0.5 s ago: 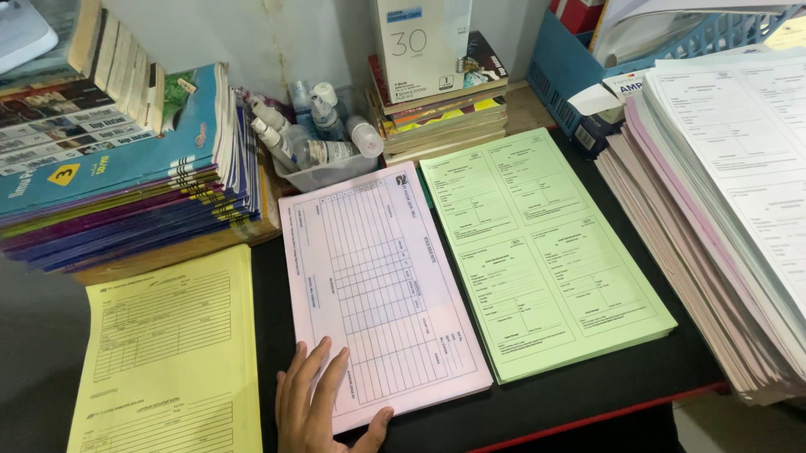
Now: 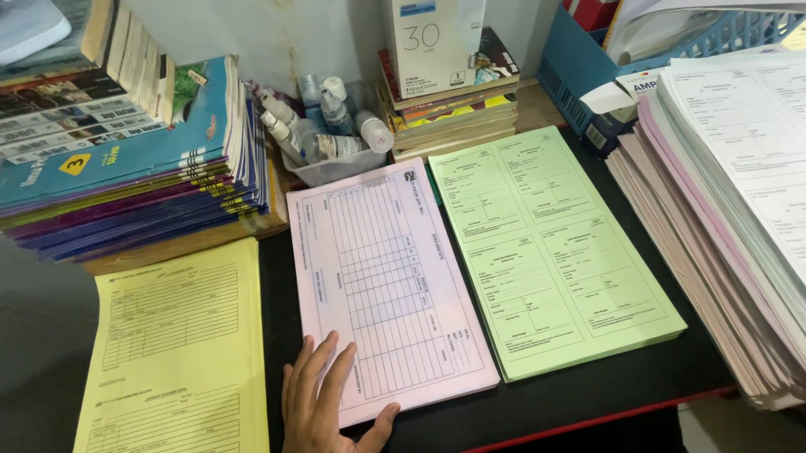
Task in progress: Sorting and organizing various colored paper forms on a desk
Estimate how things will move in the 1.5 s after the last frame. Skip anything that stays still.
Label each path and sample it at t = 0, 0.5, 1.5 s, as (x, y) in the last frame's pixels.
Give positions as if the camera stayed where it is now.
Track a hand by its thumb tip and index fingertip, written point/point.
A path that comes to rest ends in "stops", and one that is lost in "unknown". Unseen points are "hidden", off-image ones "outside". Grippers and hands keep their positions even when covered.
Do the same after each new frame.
left hand: (399, 405)/(353, 347) (392, 404)/(344, 345) (390, 419)/(320, 360)

